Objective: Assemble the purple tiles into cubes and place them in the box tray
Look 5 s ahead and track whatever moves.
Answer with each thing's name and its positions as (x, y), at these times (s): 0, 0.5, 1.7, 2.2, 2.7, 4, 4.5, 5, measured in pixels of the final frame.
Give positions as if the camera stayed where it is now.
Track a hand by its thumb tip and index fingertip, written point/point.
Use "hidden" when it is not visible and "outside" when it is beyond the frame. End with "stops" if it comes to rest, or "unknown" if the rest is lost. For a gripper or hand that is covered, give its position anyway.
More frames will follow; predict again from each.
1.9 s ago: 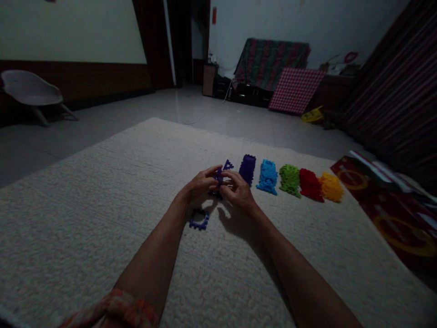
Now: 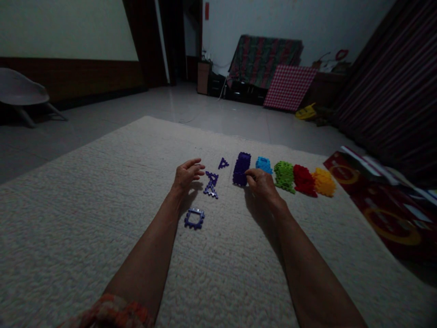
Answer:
purple square tile with round hole: (195, 219) (195, 219) (223, 186) (239, 181) (239, 180) hidden hidden hidden
purple triangle tile: (223, 164) (223, 164) (223, 164) (223, 164) (223, 164) (224, 165) (215, 182) (220, 192)
small stack of purple triangle tiles: (211, 187) (211, 187) (211, 187) (211, 187) (211, 187) (211, 187) (214, 193) (221, 196)
left hand: (202, 166)/(201, 160) (200, 168)/(199, 161) (197, 176)/(196, 168) unknown
right hand: (248, 176)/(242, 174) (242, 176)/(237, 172) (229, 183)/(227, 183) (244, 177)/(242, 174) (243, 177)/(241, 171) (239, 188)/(232, 185) (212, 198)/(216, 194) (226, 201)/(224, 203)

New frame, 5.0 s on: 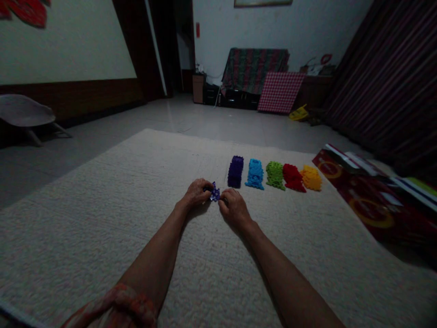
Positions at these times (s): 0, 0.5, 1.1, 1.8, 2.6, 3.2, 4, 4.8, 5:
purple triangle tile: (214, 191) (218, 191) (234, 193) (234, 193) (239, 197) (237, 195) (235, 197) (240, 187) (241, 187)
small stack of purple triangle tiles: (215, 195) (218, 194) (234, 196) (235, 196) (230, 199) stops
left hand: (207, 193)/(213, 189) (209, 198)/(218, 193) (224, 202)/(233, 198) (226, 193)/(232, 191) unknown
right hand: (221, 200)/(220, 202) (225, 199)/(220, 193) (239, 198)/(235, 194) (240, 198)/(238, 199) (247, 191)/(242, 190) (244, 193)/(238, 190) (241, 195)/(239, 194) (241, 190)/(242, 185) (241, 191)/(241, 184)

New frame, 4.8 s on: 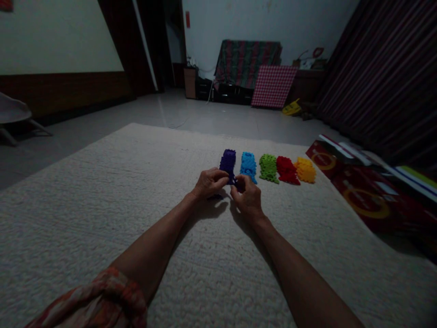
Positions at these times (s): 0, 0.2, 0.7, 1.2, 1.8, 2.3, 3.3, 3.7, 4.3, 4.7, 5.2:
small stack of purple triangle tiles: (218, 195) (218, 195) (218, 195) (218, 195) (218, 195) (218, 195) (218, 195) (212, 195) (212, 195) (225, 183) (221, 182)
left hand: (227, 179)/(229, 179) (232, 184)/(234, 179) (225, 184)/(231, 180) (222, 178)/(225, 175) (220, 181)/(222, 179) (220, 181)/(222, 180) (217, 177)/(220, 174) (210, 174)/(214, 172) (206, 179)/(214, 176) (217, 181)/(219, 181) (219, 180)/(221, 178)
right hand: (233, 186)/(234, 179) (232, 187)/(232, 179) (237, 184)/(234, 179) (234, 182)/(234, 181) (234, 185)/(231, 185) (234, 186)/(231, 184) (234, 187)/(230, 185) (220, 199)/(214, 196) (219, 197)/(215, 194) (230, 185)/(224, 185) (228, 186)/(224, 185)

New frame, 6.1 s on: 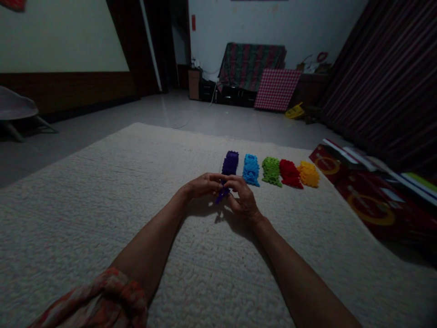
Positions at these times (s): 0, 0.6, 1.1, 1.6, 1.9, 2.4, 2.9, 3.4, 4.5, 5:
small stack of purple triangle tiles: (223, 191) (228, 183) stops
left hand: (222, 189)/(230, 181) (222, 183)/(223, 181) (221, 184)/(224, 185) (220, 184)/(222, 183) (221, 184)/(221, 184) (222, 180)/(217, 182) (221, 191)/(222, 191) (220, 192)/(219, 191) outside outside
right hand: (228, 193)/(223, 188) (234, 186)/(230, 182) (236, 188)/(232, 183) (235, 189)/(232, 183) (235, 190)/(232, 184) (240, 191)/(236, 185) (263, 217)/(257, 209) (266, 222)/(259, 215) outside outside

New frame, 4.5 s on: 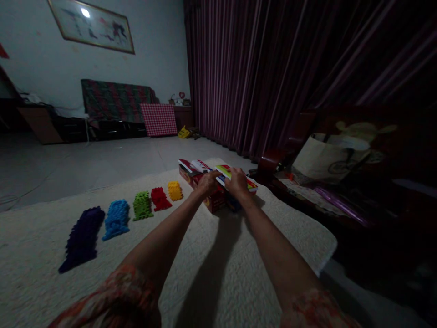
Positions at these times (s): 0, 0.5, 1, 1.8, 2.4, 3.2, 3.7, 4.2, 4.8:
red and green cardboard box: (240, 179) (235, 178) (236, 178) (211, 171) (119, 270) (127, 277) (125, 268) (134, 271) (168, 242)
left hand: (213, 182)/(221, 176) (221, 190)/(227, 190) (220, 192)/(225, 192) (175, 201)/(176, 192) (31, 319)/(39, 280) outside/(37, 295) (21, 282)/(43, 274) (57, 261)/(68, 258) (109, 233)/(114, 221)
right hand: (226, 179)/(225, 172) (235, 185)/(244, 178) (236, 184)/(246, 179) (220, 180)/(229, 167) (134, 281)/(136, 251) (142, 266)/(145, 247) (146, 254)/(147, 234) (159, 221)/(163, 213) (184, 206)/(192, 191)

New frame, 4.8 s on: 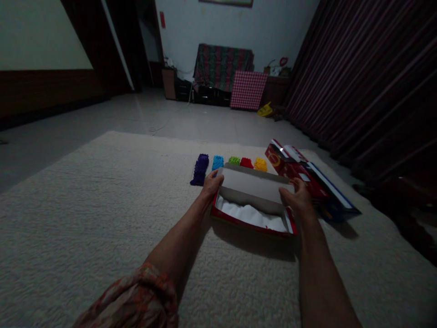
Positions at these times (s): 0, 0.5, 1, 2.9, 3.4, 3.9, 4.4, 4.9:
small stack of purple triangle tiles: (197, 182) (197, 182) (200, 183) (199, 188) (199, 189) (199, 190) (198, 191) (197, 187)
red and green cardboard box: (253, 207) (252, 197) stops
left hand: (223, 178)/(224, 171) (224, 177)/(223, 170) (194, 174)/(198, 170) (193, 189)/(193, 183) unknown
right hand: (280, 187)/(290, 177) (257, 191)/(255, 181) (254, 195)/(252, 186) (258, 190)/(253, 186) (257, 191)/(252, 185) (255, 191)/(251, 184) stops

